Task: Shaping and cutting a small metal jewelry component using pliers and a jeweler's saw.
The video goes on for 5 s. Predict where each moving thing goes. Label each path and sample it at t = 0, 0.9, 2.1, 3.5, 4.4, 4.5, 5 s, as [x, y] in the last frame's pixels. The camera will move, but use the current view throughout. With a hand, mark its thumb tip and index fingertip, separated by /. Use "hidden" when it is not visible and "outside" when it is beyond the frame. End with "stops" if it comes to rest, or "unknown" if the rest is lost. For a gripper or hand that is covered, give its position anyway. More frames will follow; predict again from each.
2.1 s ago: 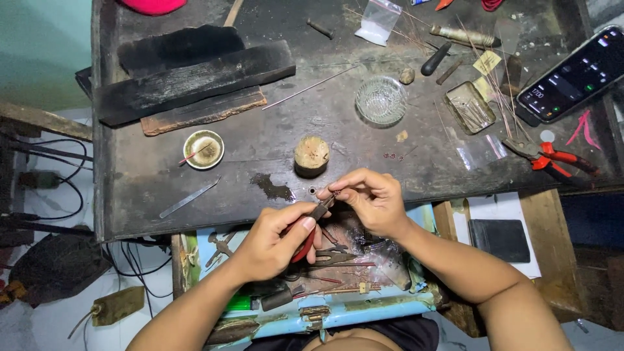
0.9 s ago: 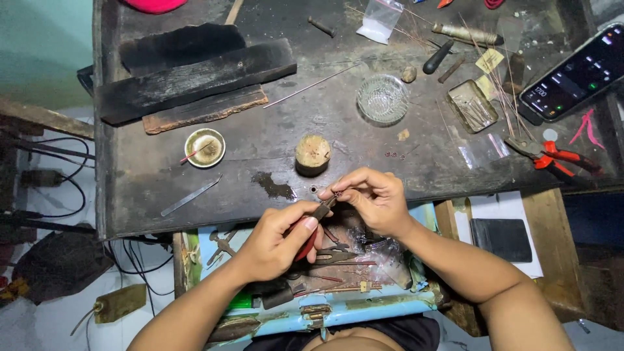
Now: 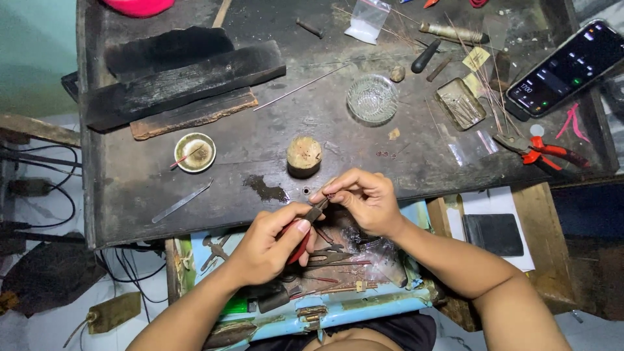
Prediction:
small metal jewelry component: [329, 196] [328, 195] [333, 200] [328, 192] [324, 185] stops
left hand: [308, 222]/[324, 232] [300, 222]/[318, 232] [302, 229]/[323, 234] [301, 222]/[321, 222] [291, 209]/[293, 177] [223, 207]/[244, 153] [191, 177]/[206, 139]
right hand: [329, 193]/[325, 193] [325, 193]/[326, 191] [332, 198]/[328, 196] [329, 193]/[330, 188] [329, 188]/[333, 179] stops

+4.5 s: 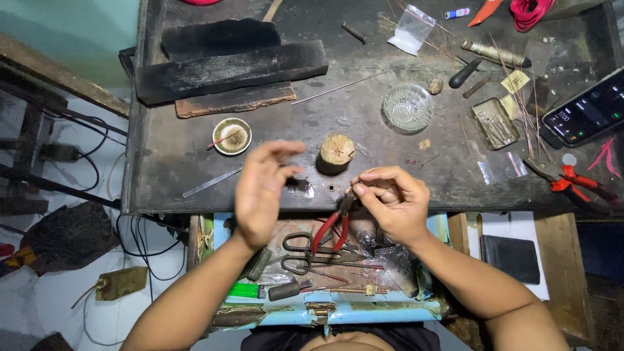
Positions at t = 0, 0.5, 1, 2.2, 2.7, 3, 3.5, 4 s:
small metal jewelry component: [354, 184] [353, 183] [353, 182] [354, 183] [368, 183] [371, 185] [367, 189] [364, 189]
left hand: [266, 188]/[287, 142] [234, 157]/[251, 125] [237, 158]/[252, 124] [269, 175]/[280, 129] [339, 219]/[357, 210] [340, 221]/[362, 211] [340, 222]/[362, 214] [334, 217]/[354, 218]

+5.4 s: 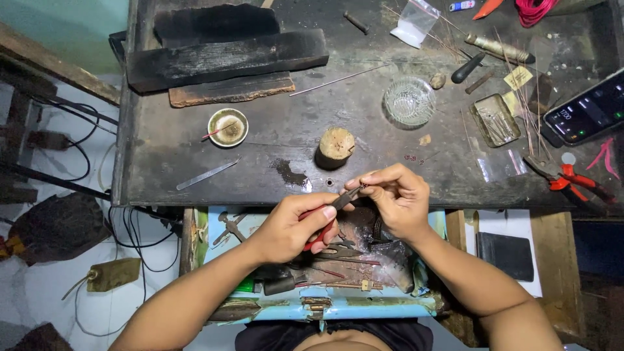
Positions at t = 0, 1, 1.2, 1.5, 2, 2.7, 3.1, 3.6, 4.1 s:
small red-handled pliers: [331, 210] [333, 214] [330, 211] [332, 212] [333, 210] [334, 212] [331, 211] [332, 216] [333, 287]
small metal jewelry component: [362, 186] [365, 187] [362, 185] [363, 184] [362, 182] [364, 182] [362, 184] [364, 187] [374, 178]
left hand: [330, 210]/[354, 210] [337, 215]/[357, 221] [333, 212]/[350, 221] [333, 211]/[352, 216] [332, 209]/[352, 215] [336, 212]/[356, 220] [331, 210]/[352, 217] [333, 213]/[355, 218] [337, 299]/[334, 283]
right hand: [363, 183]/[363, 181] [364, 181]/[356, 182] [363, 184]/[357, 174] [365, 184]/[366, 179] [364, 182]/[362, 179] [368, 178]/[358, 178] [366, 182]/[359, 179] [366, 183]/[359, 182] [374, 181]/[381, 162]

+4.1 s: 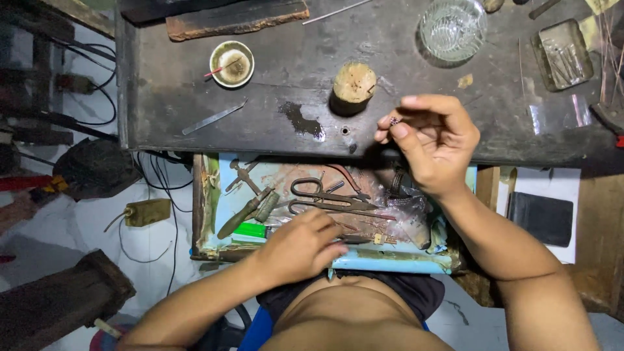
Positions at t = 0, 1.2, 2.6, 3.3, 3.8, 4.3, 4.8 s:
small red-handled pliers: [343, 238] [334, 227] stops
small metal jewelry component: [394, 122] [392, 145] [378, 149] [381, 147] [379, 152] [376, 152] [373, 151]
rusty loop-handled metal shears: [328, 200] [324, 187] [315, 186] [316, 185] [313, 185] stops
left hand: [345, 250]/[344, 234] [303, 212]/[300, 203] [291, 211]/[279, 208] [290, 210]/[282, 206] [288, 212]/[277, 206] [286, 211]/[284, 200] [278, 204]/[291, 195]
right hand: [393, 126]/[404, 102] [395, 149]/[391, 136] [380, 149]/[376, 140] [378, 151]/[385, 138] [381, 146]/[382, 144] [373, 155]/[378, 148] [369, 151]/[373, 147]

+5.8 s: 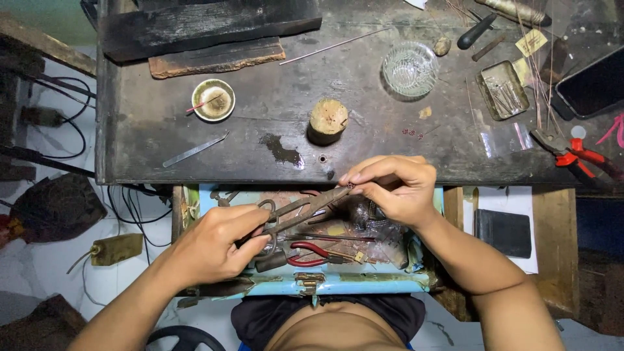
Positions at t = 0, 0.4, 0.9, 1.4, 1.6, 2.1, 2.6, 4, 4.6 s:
left hand: [262, 235]/[273, 227] [264, 235]/[272, 228] [263, 234]/[270, 230] [265, 236]/[272, 228] [266, 235]/[274, 226] [266, 239]/[273, 228] [263, 237]/[272, 224] [271, 242]/[280, 236] [274, 237]/[285, 230]

